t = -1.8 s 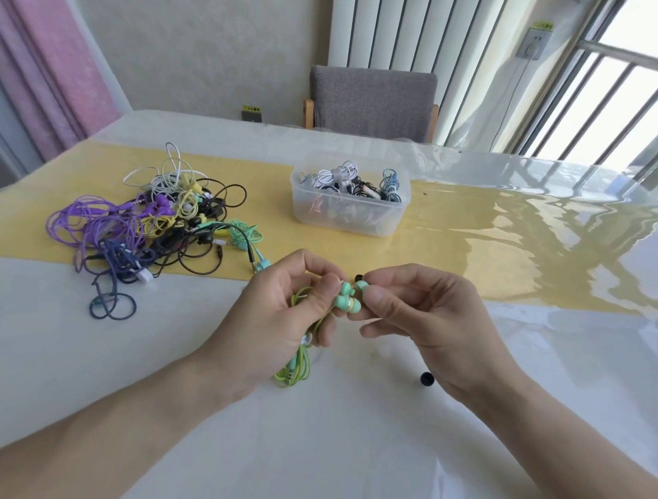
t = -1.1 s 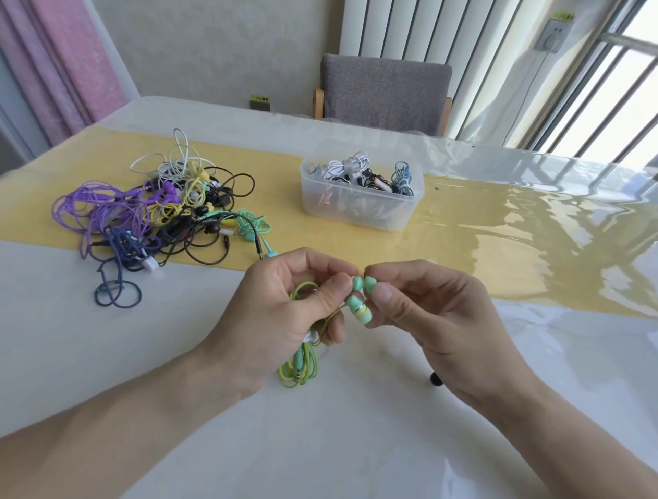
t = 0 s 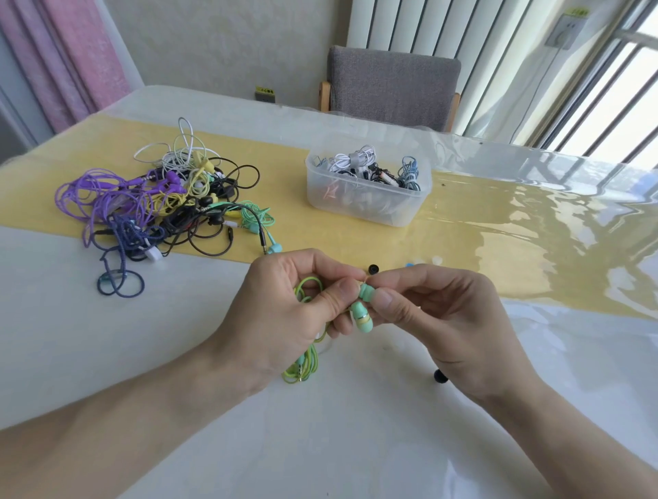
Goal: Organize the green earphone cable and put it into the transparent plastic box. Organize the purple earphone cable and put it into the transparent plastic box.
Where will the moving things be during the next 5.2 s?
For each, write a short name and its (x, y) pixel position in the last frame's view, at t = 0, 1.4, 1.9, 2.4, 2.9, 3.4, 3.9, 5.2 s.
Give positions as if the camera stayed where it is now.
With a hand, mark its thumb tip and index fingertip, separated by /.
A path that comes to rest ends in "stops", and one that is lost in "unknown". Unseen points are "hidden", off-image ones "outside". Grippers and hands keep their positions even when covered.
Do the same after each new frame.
lime-green earphones with white tie: (306, 345) (320, 345) (319, 297) (316, 288) (328, 335) (337, 332) (333, 310) hidden
green silicone ear tip: (367, 293) (367, 279) (375, 295) (374, 279) (373, 264) (362, 260) hidden hidden
left hand: (356, 284)/(362, 284) (360, 277)/(361, 275) (358, 283)/(368, 289) (358, 273)/(364, 281) (364, 271)/(373, 262) (356, 267)/(381, 261) (362, 262)/(368, 237) (261, 185)/(255, 199)
right hand: (381, 297)/(367, 294) (375, 288)/(377, 285) (385, 306)/(362, 302) (380, 300)/(361, 296) (379, 283)/(380, 256) (369, 294)/(384, 285) (339, 337)/(372, 244) (379, 127)/(383, 144)

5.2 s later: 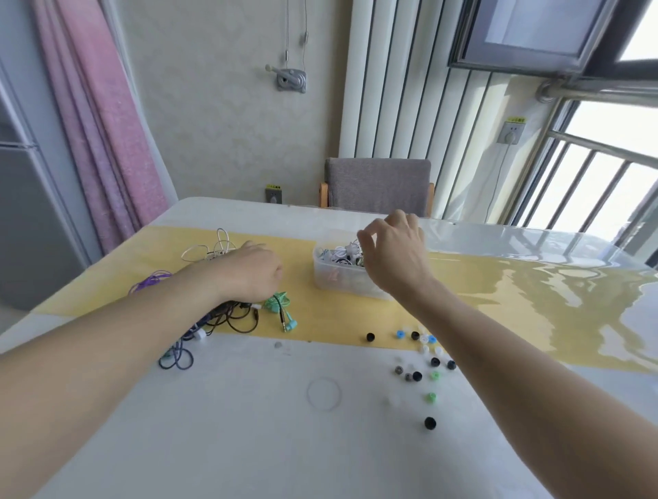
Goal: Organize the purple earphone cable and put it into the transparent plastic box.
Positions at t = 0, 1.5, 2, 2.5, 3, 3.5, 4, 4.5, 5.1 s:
mint-green earphones with teal earbuds: (278, 303) (328, 263) (353, 341) (350, 333) (363, 336) (354, 342) (347, 338) (350, 344) (363, 366)
left hand: (280, 276)/(275, 286) (323, 241)/(326, 240) (356, 341)/(358, 333) (362, 333)/(352, 327) (382, 340)/(377, 335) (393, 345)/(373, 348) (374, 336)/(377, 337) (382, 338)/(371, 340) (383, 354)/(395, 341)
right hand: (364, 231)/(369, 240) (340, 290)/(350, 257) (362, 372)/(378, 350) (375, 349)/(372, 348) (393, 336)/(385, 347) (374, 361)/(384, 358) (396, 357)/(400, 347) (380, 359)/(384, 346) (387, 348)/(378, 339)

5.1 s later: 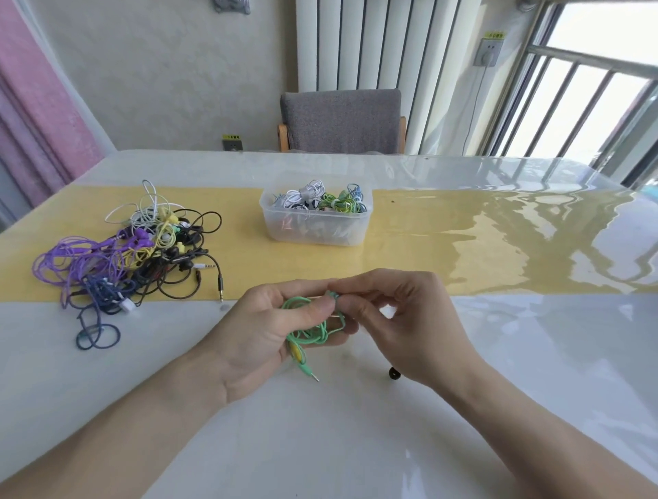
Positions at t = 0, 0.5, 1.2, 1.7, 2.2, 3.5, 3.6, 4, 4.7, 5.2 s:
mint-green earphones with teal earbuds: (308, 323) (294, 314) (299, 321) (299, 321) (302, 326) (307, 329) (307, 328) (304, 331) (311, 341) (310, 335)
left hand: (336, 306)/(351, 290) (323, 297)/(323, 287) (333, 309)/(327, 295) (334, 314)/(326, 295) (340, 325)/(336, 292) (316, 293)/(329, 290) (316, 292)/(327, 287) (317, 295)/(327, 292) (321, 306)/(337, 314) (336, 309)/(337, 292)
right hand: (342, 299)/(329, 290) (410, 252)/(392, 250) (358, 272)/(362, 266) (344, 309)/(340, 299) (342, 311)/(337, 305) (337, 301)/(336, 301) (338, 302)/(335, 303) (336, 302)/(332, 305) (338, 305)/(327, 303) (337, 306)/(334, 304)

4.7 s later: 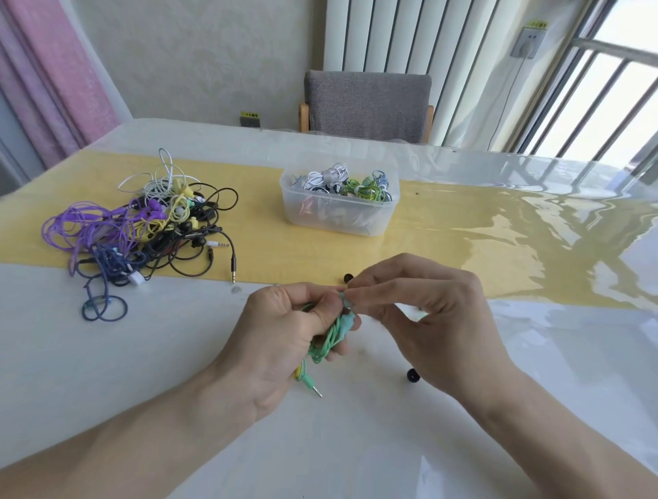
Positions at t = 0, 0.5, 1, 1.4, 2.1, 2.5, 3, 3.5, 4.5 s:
mint-green earphones with teal earbuds: (329, 334) (329, 328) (330, 330) (334, 333) (328, 329) (332, 332) (332, 334) (339, 345) (323, 342)
left hand: (340, 297)/(359, 308) (361, 302)/(360, 284) (350, 291)/(361, 308) (354, 297)/(366, 305) (352, 287)/(365, 308) (348, 286)/(367, 304) (351, 293)/(366, 310) (365, 305)/(381, 307) (332, 323)/(342, 323)
right hand: (360, 298)/(350, 295) (360, 299)/(357, 297) (367, 296)/(355, 295) (368, 291)/(359, 300) (364, 299)/(356, 291) (361, 302)/(351, 294) (367, 296)/(357, 300) (359, 298)/(359, 311) (350, 291)/(348, 306)

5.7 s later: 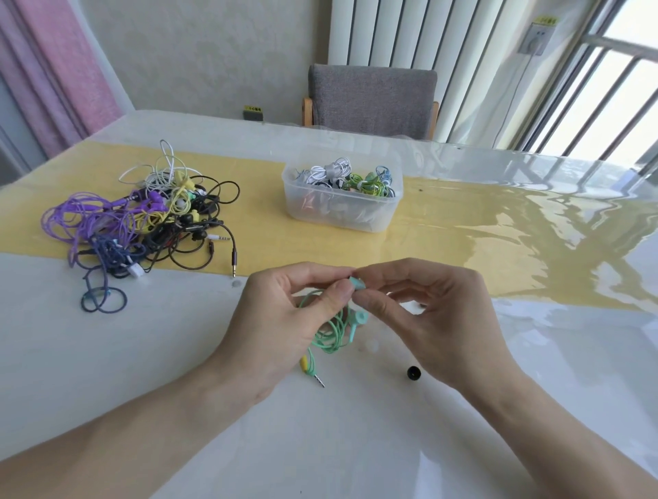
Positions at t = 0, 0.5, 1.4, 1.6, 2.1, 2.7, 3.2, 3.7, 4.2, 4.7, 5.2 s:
mint-green earphones with teal earbuds: (328, 325) (327, 320) (319, 309) (316, 305) (324, 318) (328, 342) (326, 349) (327, 331) (326, 333) (314, 324) (313, 303)
translucent white ear tip: (360, 285) (361, 285) (363, 284) (362, 282) (361, 281) (363, 301) (359, 302) (352, 285) hidden hidden hidden
left hand: (351, 289)/(356, 275) (348, 284)/(356, 273) (349, 284)/(359, 271) (344, 284)/(358, 271) (348, 282)/(354, 270) (356, 307)/(362, 301) (358, 311)/(369, 306) (344, 289)/(359, 278) (354, 290)/(356, 287) (338, 273)/(343, 276) (308, 250)/(324, 244)
right hand: (358, 294)/(357, 282) (361, 291)/(363, 288) (373, 289)/(365, 291) (374, 289)/(360, 288) (381, 286)/(370, 278) (371, 305)/(366, 299) (369, 303)/(367, 300) (404, 252)/(389, 250) (410, 255)/(403, 239) (378, 275)/(378, 286) (331, 350)/(348, 341)

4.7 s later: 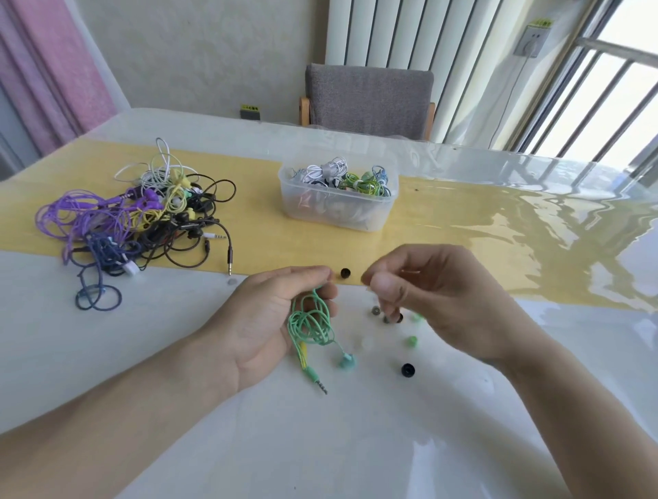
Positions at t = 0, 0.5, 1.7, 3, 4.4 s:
mint-green earphones with teal earbuds: (309, 322) (308, 301) (323, 329) (316, 319) (318, 342)
translucent white ear tip: hidden hidden hidden (358, 285) (352, 302)
left hand: (333, 272)/(338, 274) (303, 249)/(319, 243) (353, 289)/(362, 284) (346, 282)/(354, 276) (349, 301)/(357, 302)
right hand: (373, 273)/(373, 284) (325, 348)/(343, 338) (352, 305)/(362, 293) (372, 288)/(356, 282) (359, 302)/(361, 304)

